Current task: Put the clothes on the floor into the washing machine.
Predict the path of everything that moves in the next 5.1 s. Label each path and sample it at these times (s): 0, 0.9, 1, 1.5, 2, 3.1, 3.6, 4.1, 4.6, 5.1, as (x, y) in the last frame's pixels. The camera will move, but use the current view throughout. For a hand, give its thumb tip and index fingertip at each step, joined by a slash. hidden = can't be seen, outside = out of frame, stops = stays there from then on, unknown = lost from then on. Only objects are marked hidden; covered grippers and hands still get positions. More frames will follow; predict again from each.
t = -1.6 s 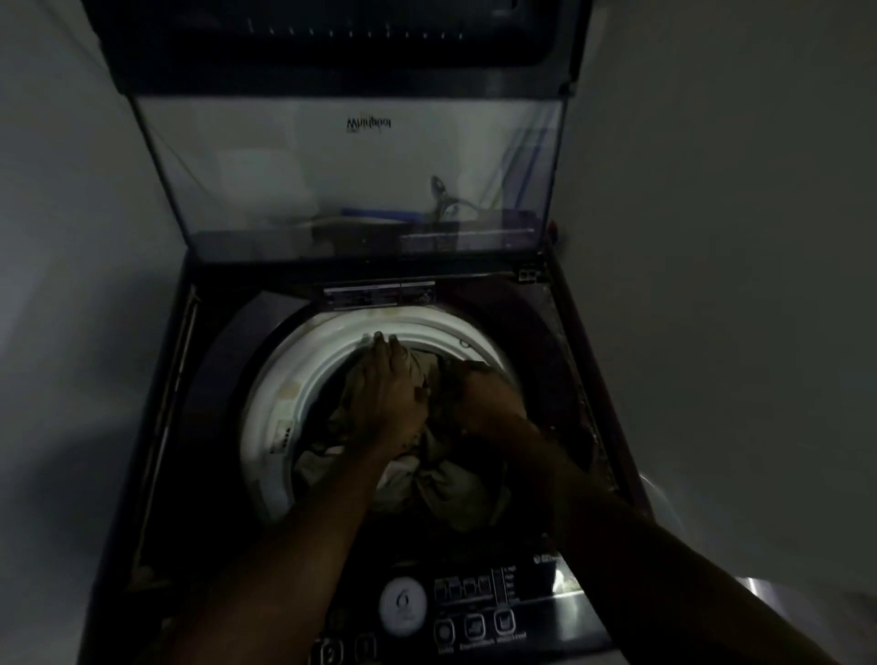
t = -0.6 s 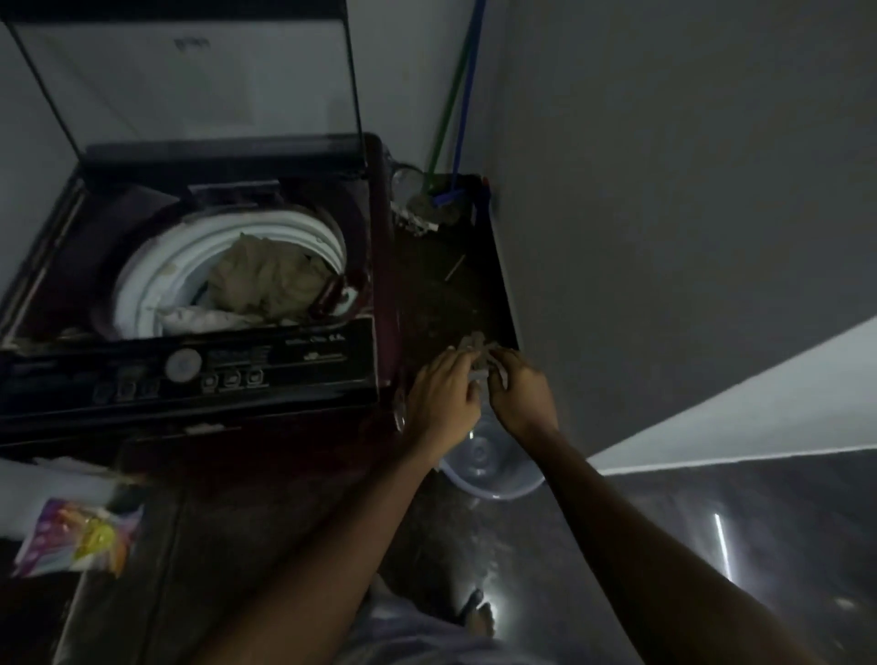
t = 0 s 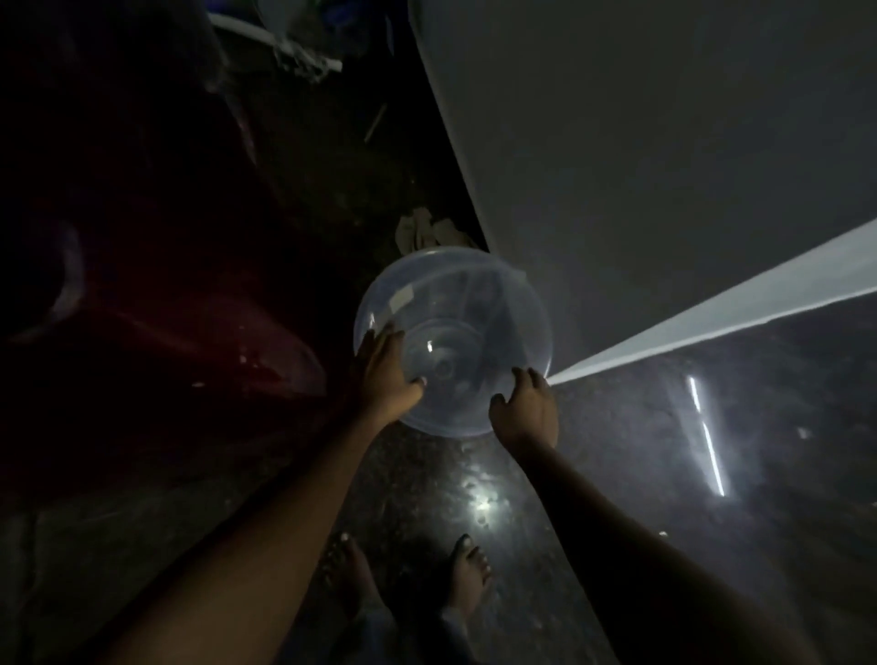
clear plastic bucket: (454, 343) (503, 434) (522, 460) (564, 511) (541, 504) stops
beige garment: (430, 232) (430, 232) (430, 232) (430, 232) (430, 232) (430, 232) (440, 249) (451, 268) (485, 325) (518, 207)
left hand: (426, 380)/(400, 333) (423, 454)/(401, 416) (440, 478)/(421, 435) (495, 555)/(475, 484) (506, 506)/(491, 460) unknown
right hand: (498, 398)/(514, 369) (563, 525)/(593, 486) (579, 559)/(612, 520) (621, 626)/(654, 594) (592, 561)/(622, 524) unknown

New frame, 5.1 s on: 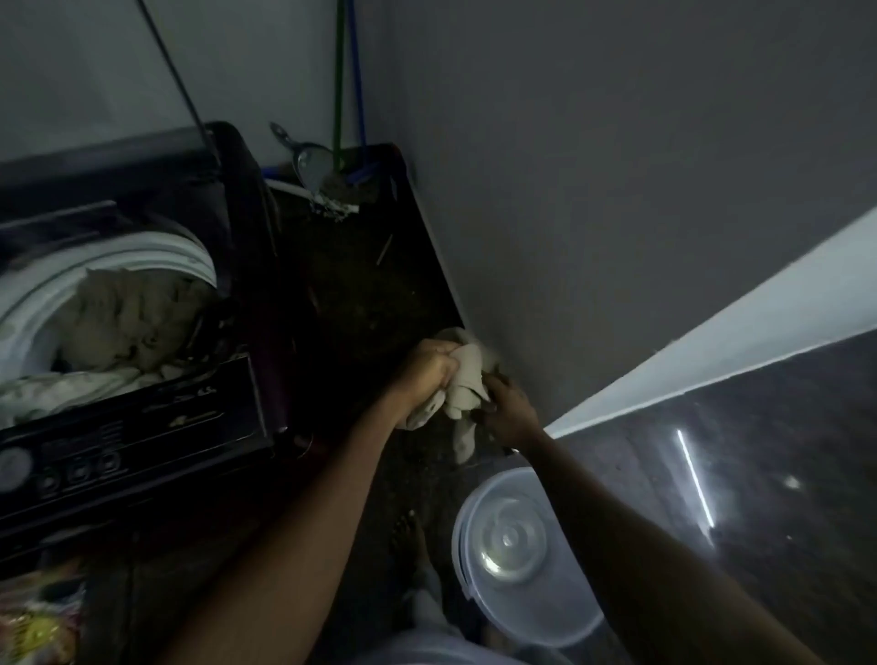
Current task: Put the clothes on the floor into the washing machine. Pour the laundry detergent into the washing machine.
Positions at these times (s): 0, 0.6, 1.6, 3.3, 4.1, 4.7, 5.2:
beige garment: (459, 387) (436, 415) (52, 266) (110, 329) (92, 320) stops
left hand: (445, 377)/(467, 384) (447, 434)/(400, 318) outside (42, 374)/(53, 339) outside outside outside
right hand: (469, 416)/(476, 377) (459, 337)/(443, 335) (20, 272)/(47, 262) (71, 369)/(82, 334) outside outside outside

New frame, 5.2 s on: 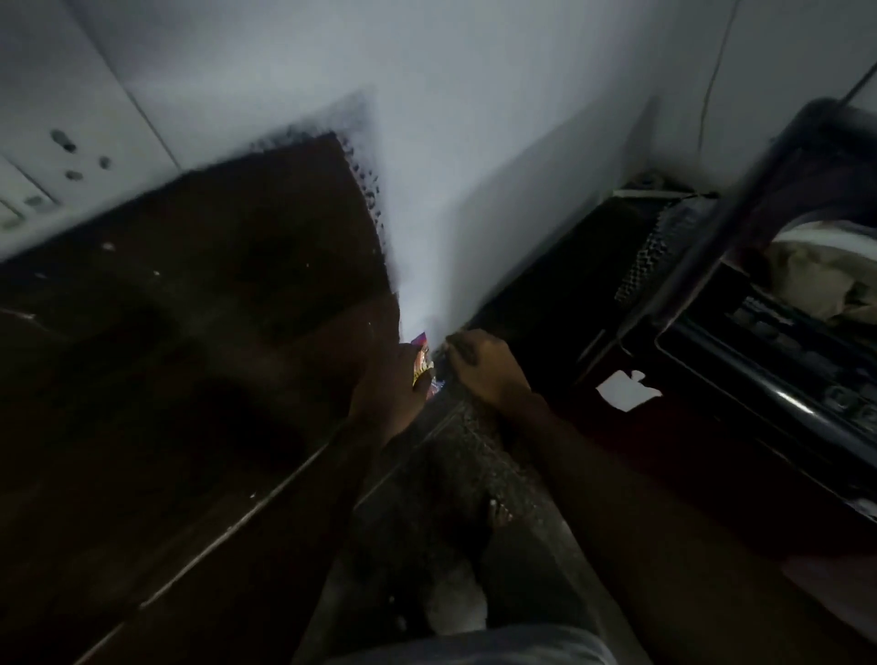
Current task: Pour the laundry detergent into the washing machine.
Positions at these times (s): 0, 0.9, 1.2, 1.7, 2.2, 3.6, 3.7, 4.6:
colourful Ghadi detergent packet: (423, 366) (411, 375) (415, 378) (414, 369) (427, 349) outside outside outside
left hand: (429, 373)/(415, 350) (404, 380)/(388, 373) (399, 374)/(395, 374) (393, 365)/(390, 368) (395, 330)/(393, 336) outside outside outside
right hand: (448, 346)/(447, 341) (425, 355)/(432, 349) (424, 352)/(422, 354) (435, 352)/(432, 352) (464, 329)/(461, 339) unknown

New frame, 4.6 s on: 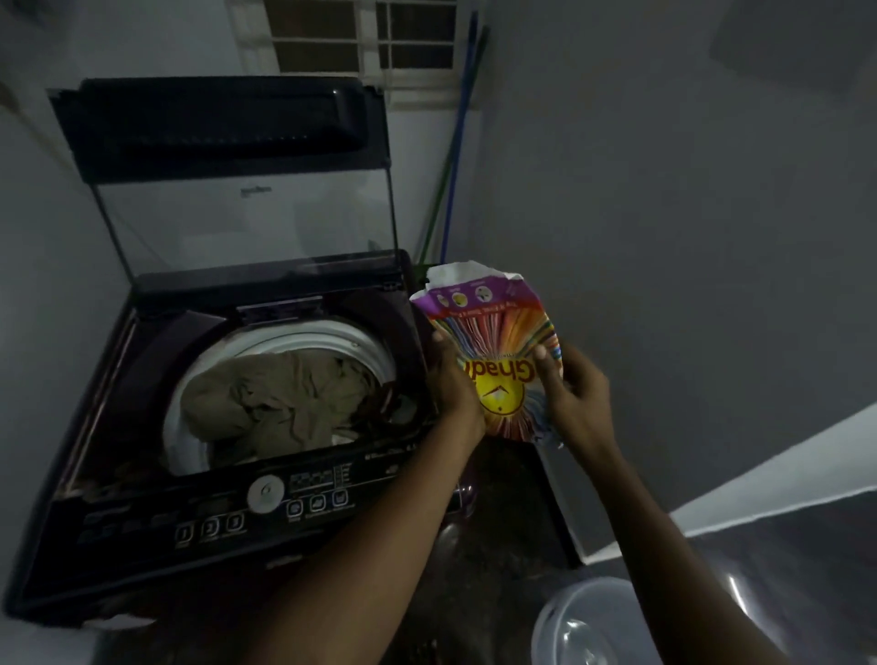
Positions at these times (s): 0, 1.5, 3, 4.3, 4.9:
colourful Ghadi detergent packet: (493, 352) (496, 369) (557, 391) outside outside
left hand: (443, 330)/(475, 339) (468, 374)/(496, 378) (483, 387)/(491, 382) outside outside
right hand: (539, 346)/(531, 361) (481, 314)/(486, 314) (588, 354)/(570, 362) (172, 550)/(154, 559) (13, 571)/(24, 577)

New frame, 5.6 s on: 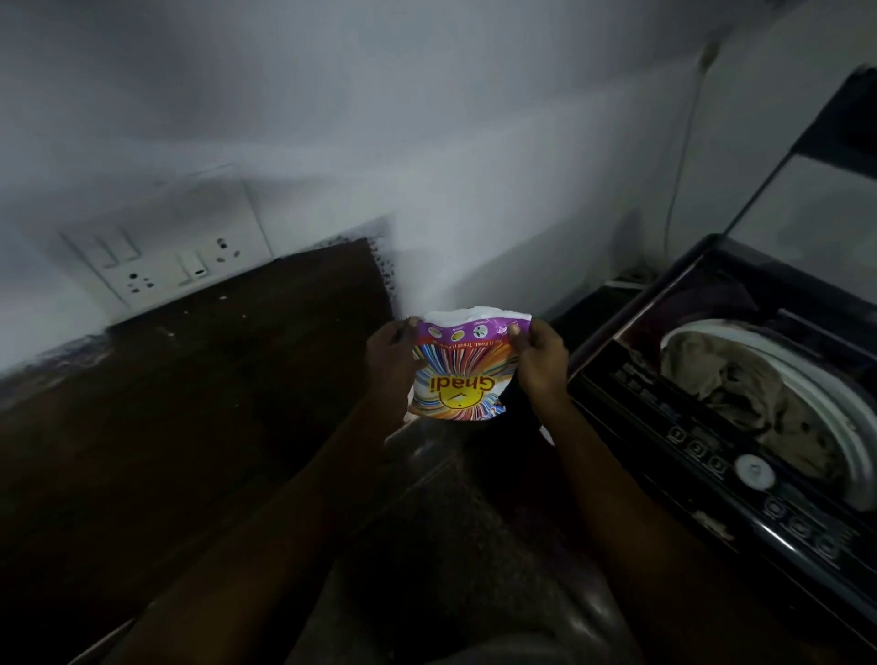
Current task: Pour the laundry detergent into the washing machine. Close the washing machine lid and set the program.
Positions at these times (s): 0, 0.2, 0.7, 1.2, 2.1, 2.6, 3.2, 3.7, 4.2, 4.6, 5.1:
colourful Ghadi detergent packet: (463, 365) (435, 370) (415, 410) (411, 426) (405, 421) (406, 403) (406, 403) (406, 403) (406, 403) hidden hidden
left hand: (417, 326)/(424, 333) (393, 334)/(401, 341) (387, 398)/(393, 402) (390, 421)/(392, 424) (395, 420)/(378, 414) (420, 394)/(407, 382) (512, 371)/(506, 355) (712, 387)/(700, 374) (873, 362)/(862, 331) outside outside
right hand: (512, 326)/(505, 330) (481, 334)/(477, 338) (447, 387)/(438, 379) (433, 405)/(430, 405) (428, 405)/(428, 406) (448, 383)/(444, 388) (547, 365)/(542, 377) (773, 405)/(762, 410) outside outside outside

